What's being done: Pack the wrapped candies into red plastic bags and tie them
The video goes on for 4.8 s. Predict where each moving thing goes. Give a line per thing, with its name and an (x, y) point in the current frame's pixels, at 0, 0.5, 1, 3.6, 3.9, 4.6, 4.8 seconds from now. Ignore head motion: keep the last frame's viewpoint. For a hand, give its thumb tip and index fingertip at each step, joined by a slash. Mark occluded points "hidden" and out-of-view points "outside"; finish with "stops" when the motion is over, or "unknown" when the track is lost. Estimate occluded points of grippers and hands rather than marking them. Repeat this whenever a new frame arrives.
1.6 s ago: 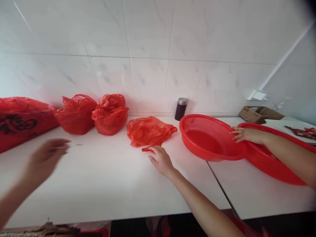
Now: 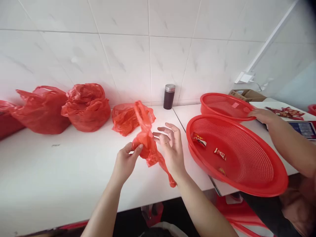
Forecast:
red plastic bag: (147, 142) (139, 156) (145, 155) (152, 166) (152, 165) (153, 163) (148, 163)
red, yellow and black candy packet: (200, 140) (200, 140) (200, 140) (158, 160) (161, 154) stops
red wrapped candy with round logo: (195, 136) (195, 136) (195, 136) (195, 136) (190, 126) (185, 113) (150, 155)
left hand: (144, 146)/(145, 148) (109, 150)/(110, 151) (143, 154)/(144, 152) (140, 166)/(133, 152) unknown
right hand: (160, 138)/(162, 128) (166, 151)/(160, 151) (158, 159)/(150, 151) (165, 164)/(149, 159) (173, 129)/(165, 129) (182, 118)/(182, 117) (156, 157)/(150, 158)

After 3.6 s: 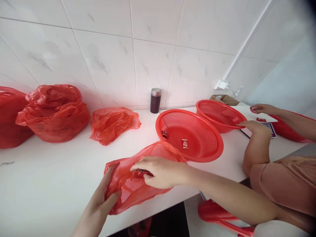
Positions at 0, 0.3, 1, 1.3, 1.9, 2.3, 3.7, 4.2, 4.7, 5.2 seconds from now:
red plastic bag: (136, 179) (136, 178) (136, 176) (130, 178) (135, 179) (133, 179) hidden (125, 189) (108, 203) (97, 177)
red, yellow and black candy packet: (143, 172) (147, 164) (147, 164) (147, 164) (147, 164) (147, 164) (147, 164) (147, 164) hidden hidden
red wrapped candy with round logo: (164, 134) (166, 129) (169, 120) (133, 169) (129, 187) (129, 187) (129, 187) (129, 187) hidden hidden
small red and white wrapped candy: (185, 144) (185, 144) (185, 144) (185, 144) (180, 144) (177, 145) (132, 172) (132, 172) hidden hidden
right hand: (148, 178)/(130, 174) (158, 137)/(149, 138) (167, 125)/(167, 124) (139, 170)/(132, 172) (176, 146)/(174, 142) (176, 143)/(177, 142) (169, 160)/(164, 150) (173, 169)/(168, 171) (188, 122)/(187, 110) (166, 121)/(163, 102)

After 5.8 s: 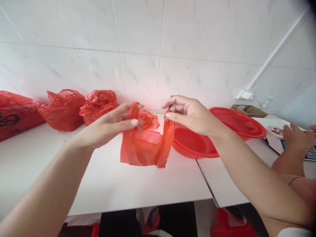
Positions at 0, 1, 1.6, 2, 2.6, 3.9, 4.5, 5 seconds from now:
red plastic bag: (146, 146) (142, 145) (134, 160) (136, 157) (139, 159) (139, 155) (134, 152) (140, 148)
left hand: (138, 122)/(144, 109) (134, 131)/(141, 133) (120, 145)/(126, 147) (111, 150)/(114, 155) (137, 143)/(134, 144) (127, 145)/(124, 144) (115, 145)/(111, 145) (114, 128)/(117, 131)
right hand: (167, 116)/(162, 112) (146, 121)/(139, 120) (153, 136)/(156, 142) (156, 139)/(158, 144) (147, 146)/(150, 146) (148, 149)/(153, 146) (147, 144)/(154, 147) (154, 141)/(158, 144)

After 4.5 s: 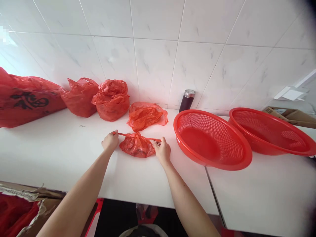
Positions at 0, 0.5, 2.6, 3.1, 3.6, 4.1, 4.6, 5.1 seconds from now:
red plastic bag: (137, 145) (141, 143) outside (21, 139) (46, 130) stops
red plastic bag: (145, 117) (145, 117) (145, 117) (145, 117) (145, 117) (141, 138) (147, 169) (154, 169)
left hand: (120, 135)/(117, 135) (119, 119)/(123, 122) outside outside unknown
right hand: (151, 140)/(158, 144) (158, 138)/(162, 141) (145, 149)/(148, 147) (139, 151)/(143, 151) (138, 139)/(138, 138) (141, 155)/(137, 155) (174, 153)/(172, 149) (161, 178)/(161, 167)

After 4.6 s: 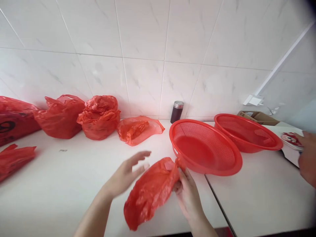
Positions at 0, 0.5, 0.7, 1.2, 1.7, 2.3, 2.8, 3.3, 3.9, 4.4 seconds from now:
red plastic bag: (151, 191) (159, 198) outside (127, 232) (152, 210) (156, 191) (145, 185) (155, 182) (153, 200) (161, 207)
left hand: (149, 161)/(152, 151) (142, 214)/(143, 193) outside/(152, 225) (115, 226)/(126, 213) (134, 219)/(142, 188) (125, 181)/(130, 178) (104, 188)/(102, 179) (137, 177)/(136, 176) (135, 198)/(139, 181) (134, 195)/(138, 179)
right hand: (179, 169)/(175, 164) (174, 202)/(170, 189) (167, 234)/(162, 222) (205, 228)/outside (156, 215)/(147, 210) (204, 198)/(203, 192) (172, 190)/(160, 172) (178, 199)/(161, 180) (181, 211)/(166, 190) (251, 140)/(251, 137)

